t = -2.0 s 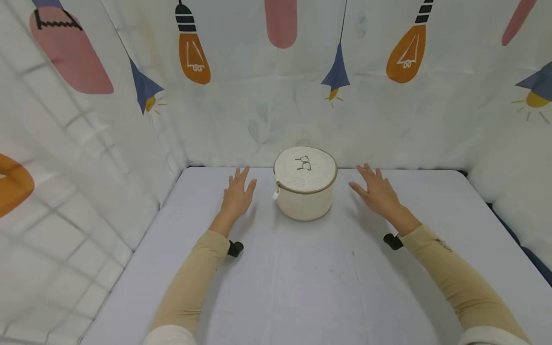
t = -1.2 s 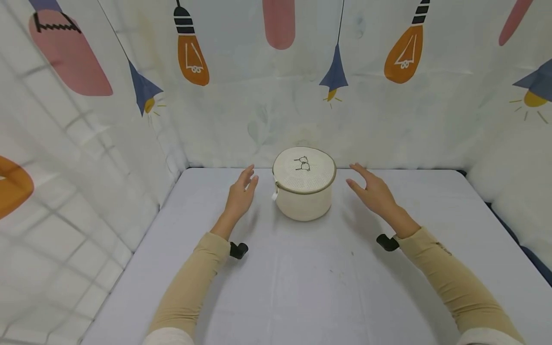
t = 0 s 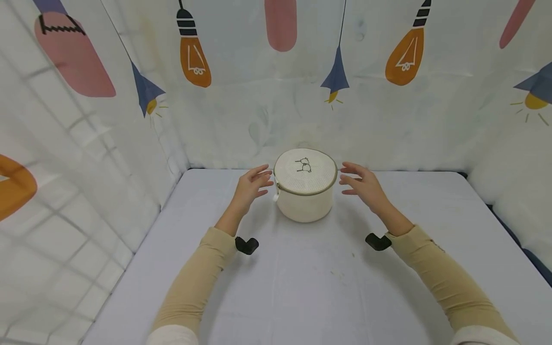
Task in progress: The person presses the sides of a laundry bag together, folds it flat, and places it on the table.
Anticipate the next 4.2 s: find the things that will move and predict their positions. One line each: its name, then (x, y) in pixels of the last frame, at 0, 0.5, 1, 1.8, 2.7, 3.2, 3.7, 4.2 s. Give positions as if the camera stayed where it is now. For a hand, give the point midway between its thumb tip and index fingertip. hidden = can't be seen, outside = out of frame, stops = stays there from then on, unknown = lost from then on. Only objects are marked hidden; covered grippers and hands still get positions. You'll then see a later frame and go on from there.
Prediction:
right hand: (336, 170) (332, 168) (328, 170) (327, 170) (326, 172) (324, 174) stops

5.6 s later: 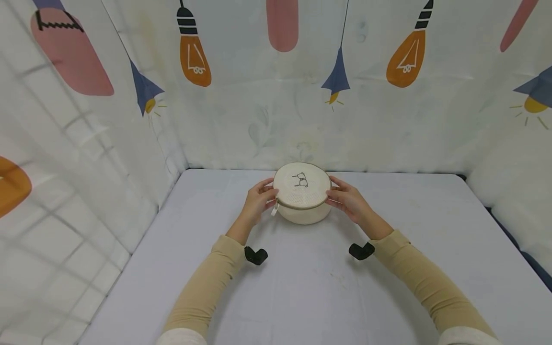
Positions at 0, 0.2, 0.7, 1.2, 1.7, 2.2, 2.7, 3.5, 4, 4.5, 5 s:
left hand: (267, 184) (267, 184) (268, 186) (268, 188) (267, 189) (268, 191) stops
right hand: (321, 184) (321, 184) (321, 187) (320, 188) (319, 189) stops

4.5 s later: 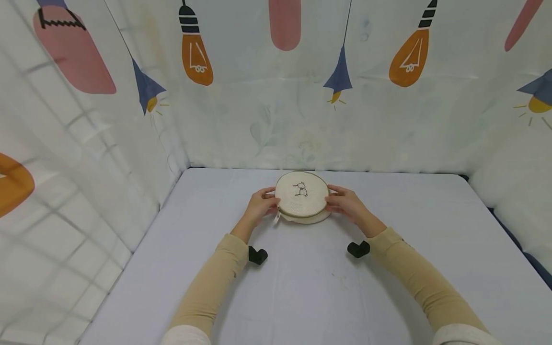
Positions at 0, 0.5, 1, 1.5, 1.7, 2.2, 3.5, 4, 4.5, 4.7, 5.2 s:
left hand: (269, 194) (270, 194) (271, 195) (271, 196) (271, 196) (270, 198) (271, 195) (277, 195) (284, 198) stops
right hand: (320, 192) (319, 192) (318, 194) (318, 194) (318, 194) (316, 196) (313, 193) (306, 196) (302, 199) (303, 199) unknown

